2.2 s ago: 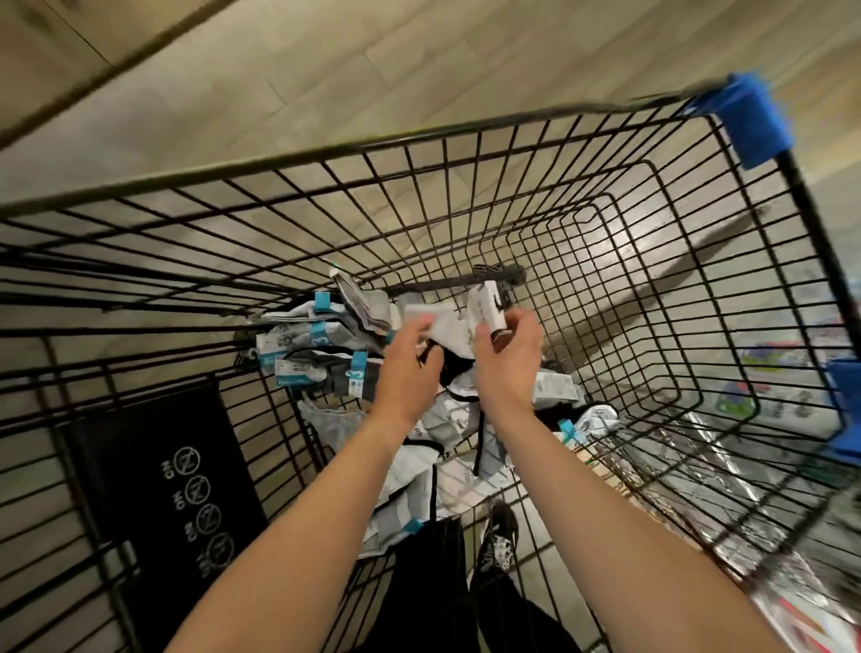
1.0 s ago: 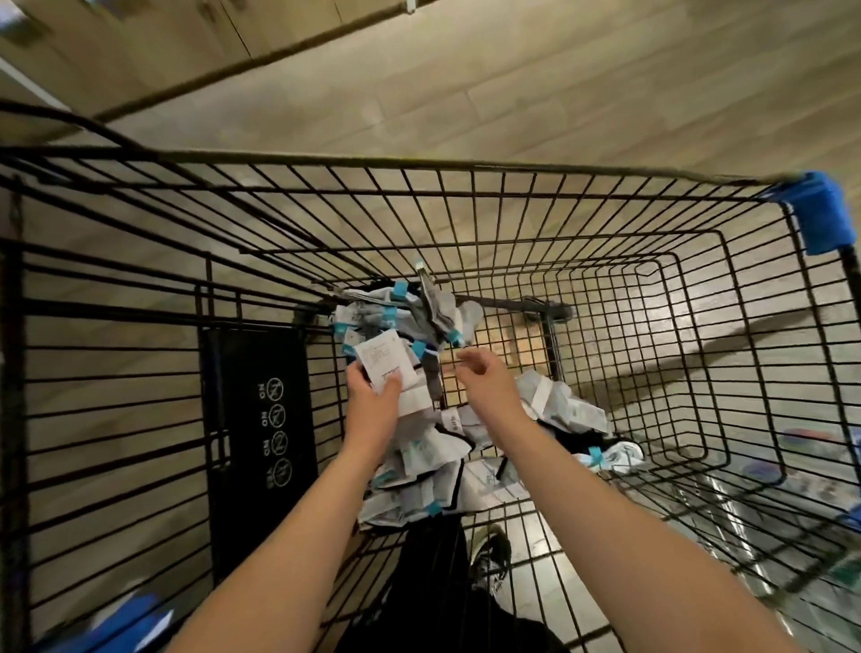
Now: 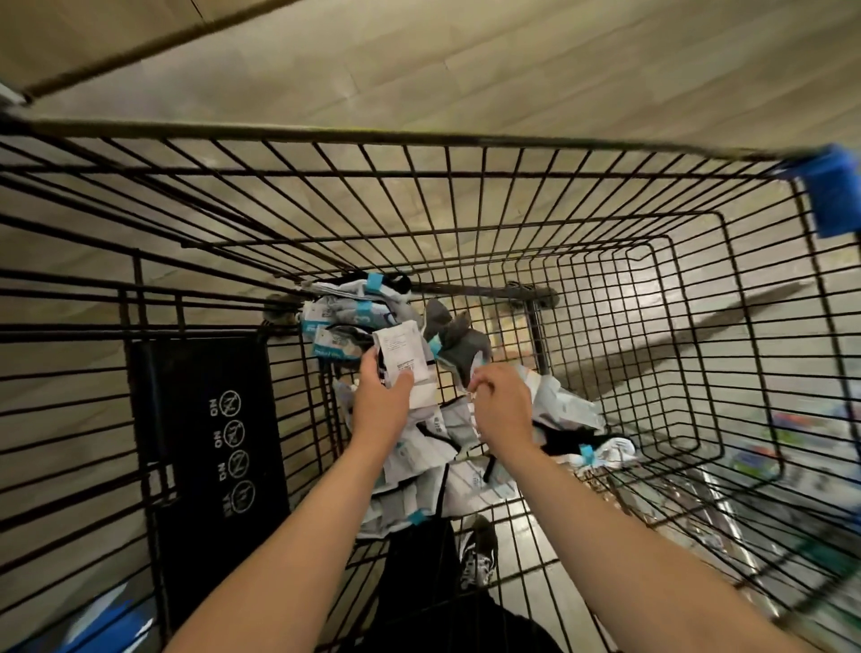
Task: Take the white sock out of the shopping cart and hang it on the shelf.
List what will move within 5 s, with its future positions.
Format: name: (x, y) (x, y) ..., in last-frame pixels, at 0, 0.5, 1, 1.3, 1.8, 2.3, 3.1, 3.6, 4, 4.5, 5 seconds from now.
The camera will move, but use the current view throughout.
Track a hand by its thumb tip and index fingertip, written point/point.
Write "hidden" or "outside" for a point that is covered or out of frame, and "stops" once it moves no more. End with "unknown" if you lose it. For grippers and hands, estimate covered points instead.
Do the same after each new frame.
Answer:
white sock pack with white card label: (410, 374) (414, 380) (425, 378) (410, 415) (379, 420) (370, 405) (369, 394) (367, 403) (354, 421) (378, 446) (364, 445)
light gray sock pack with teal label: hidden hidden hidden hidden hidden hidden hidden hidden (411, 453) (449, 396) (465, 378)
two-tone gray sock pack with teal label: (455, 342) (451, 334) (481, 346) (490, 356) stops
dark gray sock pack with teal label: (366, 355) (366, 355) (366, 355) (366, 355) (366, 355) (376, 362) (382, 363) (405, 376) stops
left hand: (405, 370)/(385, 347) (409, 374)/(392, 352) (420, 371)/(403, 346) (403, 404)/(386, 385) (363, 406)/(339, 391) (354, 390)/(333, 379) (351, 379)/(333, 368) (352, 385)/(333, 363) (337, 407)/(330, 374) (367, 430)/(350, 404) (352, 430)/(331, 408)
right hand: (486, 386)/(469, 391) (452, 367)/(469, 324) (500, 359)/(500, 344) (473, 380)/(463, 369) (449, 394)/(442, 391) (378, 370)/(402, 339) (380, 347)/(391, 302) (439, 367)/(433, 354) (424, 455)/(449, 430) (494, 388)/(489, 384) (462, 415)/(469, 409)

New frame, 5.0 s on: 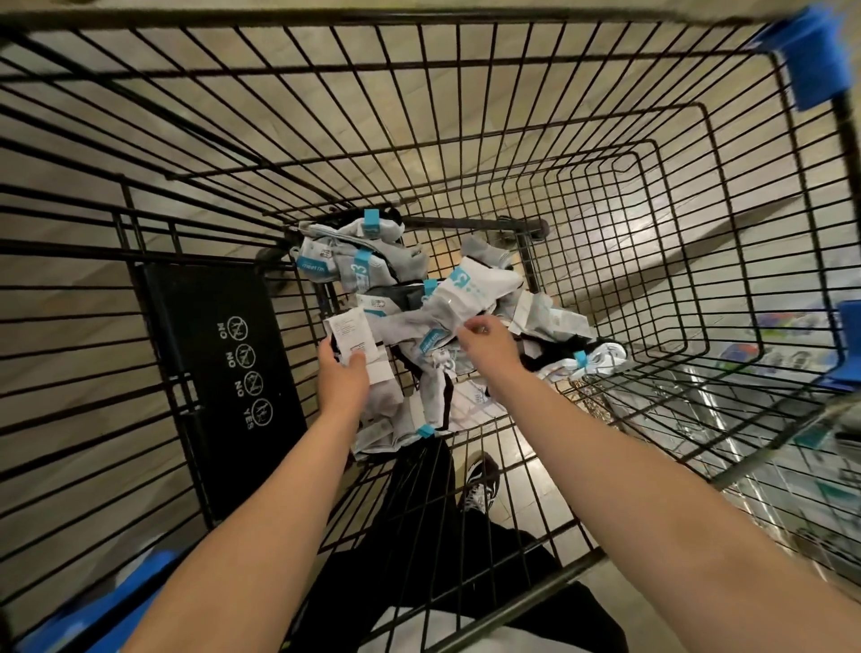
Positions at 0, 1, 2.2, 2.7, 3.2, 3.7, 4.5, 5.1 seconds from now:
white sock pack with white card label: (369, 366) (402, 339) (440, 260) (474, 276) (465, 309) (496, 344) (486, 327) (491, 328)
light gray sock pack with teal label: (460, 299) (462, 289) (469, 295) (535, 279) (495, 284) (479, 260) stops
left hand: (356, 352)/(334, 335) (391, 321)/(371, 303) (448, 269)/(437, 241) (467, 253)/(443, 227) (455, 288)/(444, 266) (498, 330)/(490, 307) (484, 312)/(473, 295) (488, 315)/(482, 296)
right hand: (459, 329)/(465, 325) (457, 282)/(464, 279) (463, 257)/(471, 248) (570, 237)/(575, 235) (521, 267)/(525, 262) (549, 366)/(556, 340) (544, 329)/(547, 317) (550, 321)/(542, 300)

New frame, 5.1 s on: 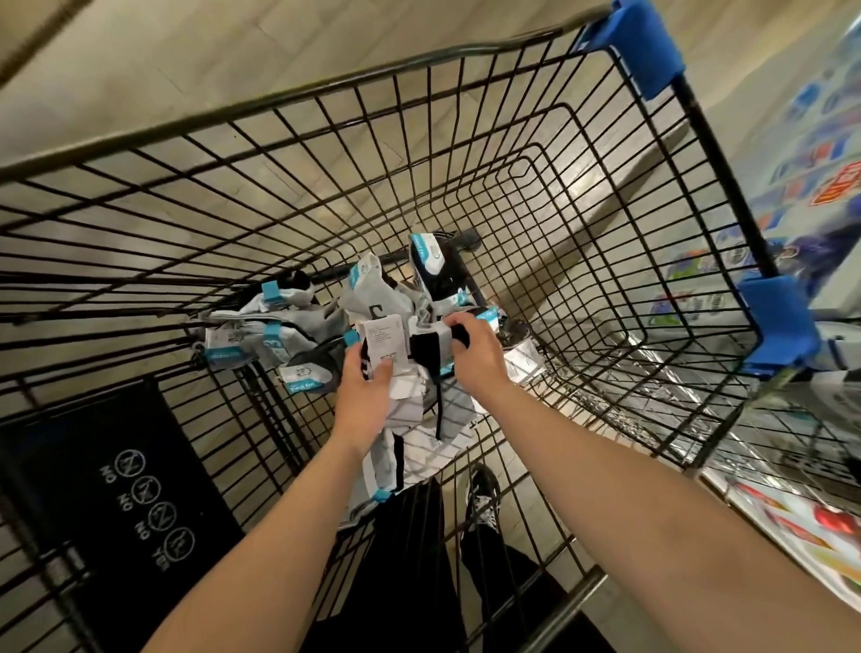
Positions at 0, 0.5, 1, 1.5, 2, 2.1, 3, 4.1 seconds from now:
white sock pack with white card label: (396, 370) (383, 406) (407, 411) (415, 402) (417, 383) (421, 380) outside outside
gray sock pack with white card label: hidden (510, 372) (510, 372) (507, 380) (494, 346) (503, 334) outside outside
black sock pack with teal label: (451, 341) (454, 309) stops
left hand: (386, 358)/(377, 340) (375, 397)/(363, 377) (401, 405)/(394, 383) (410, 394)/(398, 371) (409, 379)/(399, 354) (414, 379)/(405, 350) outside outside
right hand: (457, 341)/(444, 322) (453, 384)/(451, 371) (435, 395)/(453, 384) (455, 386)/(491, 369) (490, 341)/(491, 328) (502, 345)/(537, 298) unknown

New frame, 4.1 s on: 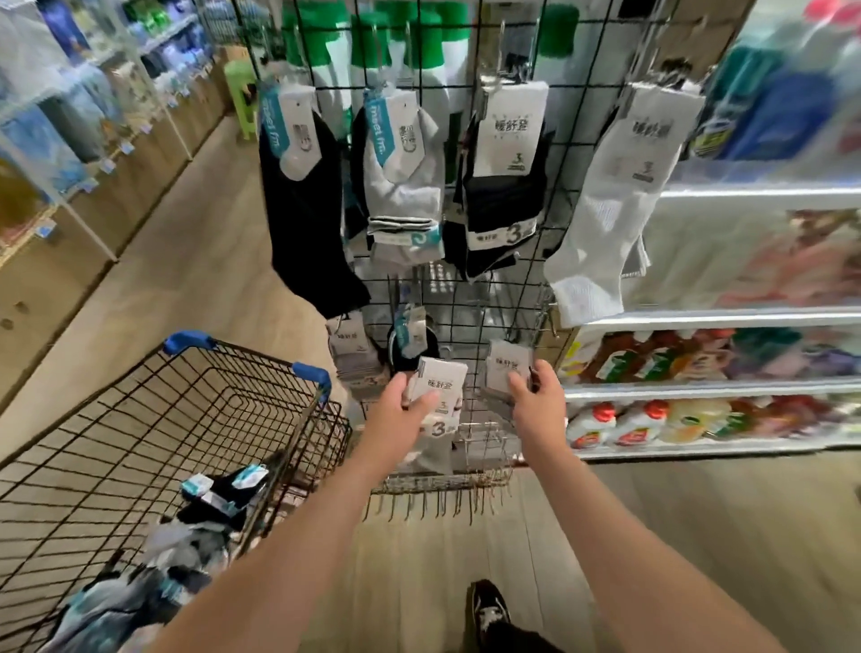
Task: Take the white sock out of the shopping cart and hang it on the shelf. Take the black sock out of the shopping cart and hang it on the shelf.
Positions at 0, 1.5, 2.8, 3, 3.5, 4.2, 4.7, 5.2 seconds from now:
white sock pack with white card label: (435, 415) (474, 393) (472, 365) (469, 361) stops
gray sock pack with white card label: (506, 377) (480, 329) hidden hidden hidden hidden hidden hidden
black sock pack with teal label: (213, 502) (213, 502) (213, 502) (213, 502) (213, 502) (213, 502) (219, 501) (155, 543)
left hand: (436, 392)/(420, 376) (470, 371)/(462, 362) (434, 338)/(406, 318) (433, 339)/(406, 318) (316, 451)/(319, 435) (151, 523)/(159, 516) (182, 522)/(190, 514) (135, 527)/(139, 522)
right hand: (511, 374)/(511, 367) (494, 346)/(489, 335) (483, 342)/(482, 334) (484, 333)/(495, 324) (335, 428)/(326, 432) (193, 493)/(206, 496) (227, 479)/(227, 478) (157, 526)/(146, 523)

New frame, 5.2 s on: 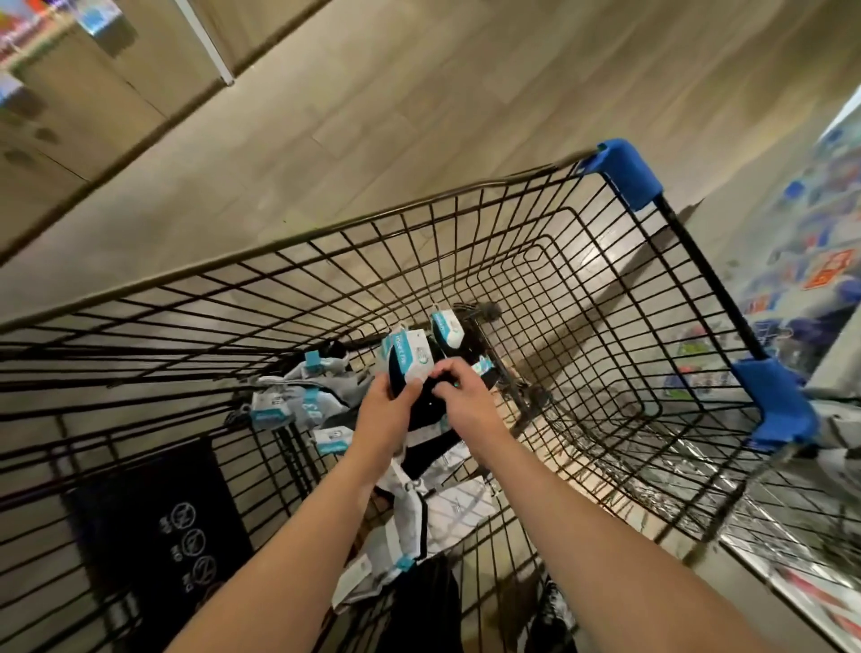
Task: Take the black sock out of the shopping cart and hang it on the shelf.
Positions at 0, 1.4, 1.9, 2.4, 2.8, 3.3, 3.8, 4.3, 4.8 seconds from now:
black sock pack with teal label: (418, 397) (480, 410) outside outside outside outside outside outside outside
black sock pack with teal label: (455, 337) (589, 441) outside outside outside outside hidden hidden hidden
left hand: (419, 375)/(418, 364) (474, 412)/(470, 398) outside outside outside outside outside outside outside
right hand: (438, 391)/(430, 381) (570, 407)/(585, 393) outside outside outside outside outside outside outside

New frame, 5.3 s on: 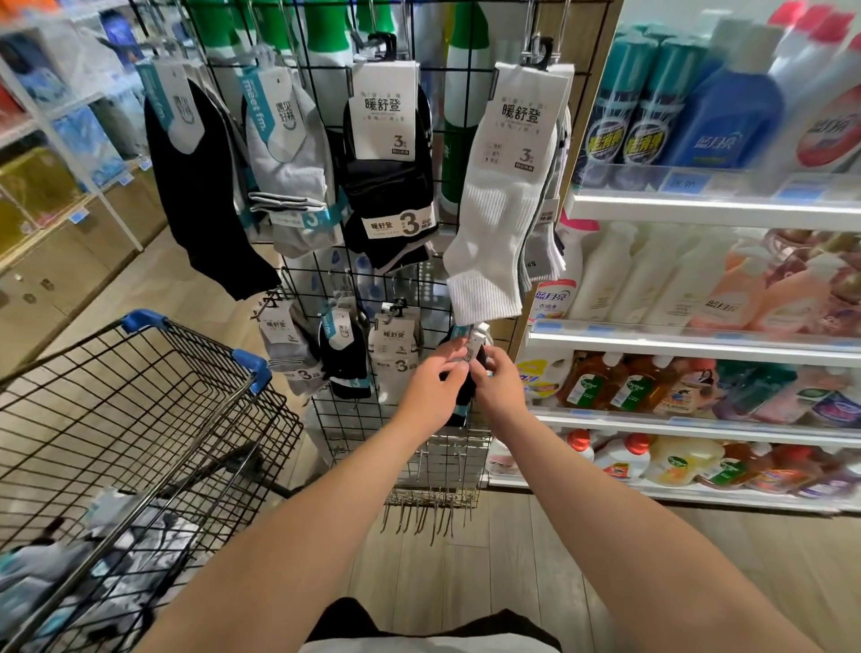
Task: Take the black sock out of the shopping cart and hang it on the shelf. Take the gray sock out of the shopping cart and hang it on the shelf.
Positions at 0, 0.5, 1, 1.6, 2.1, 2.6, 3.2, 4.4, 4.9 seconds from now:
black sock pack with teal label: (470, 373) (472, 365) (447, 363) hidden hidden hidden hidden hidden hidden
light gray sock pack with teal label: (112, 509) (112, 509) (112, 509) (112, 509) (113, 511) (125, 506) (68, 545) (118, 552) (89, 558)
two-tone gray sock pack with teal label: hidden hidden hidden hidden hidden hidden hidden (126, 503) (84, 504)
left hand: (462, 361)/(465, 344) (460, 364)/(461, 351) (283, 431)/(298, 424) (44, 528)/(60, 522) (65, 543)/(73, 532) (78, 534)/(84, 527) (34, 538)/(41, 536) (81, 542)/(85, 542) (50, 548)/(51, 544)
right hand: (470, 362)/(469, 354) (492, 357)/(492, 348) (310, 421)/(300, 426) (59, 486)/(54, 489) (94, 504)/(122, 493) (105, 493)/(121, 505) (52, 527)/(54, 528) (131, 540)/(130, 521) (102, 518)/(88, 508)

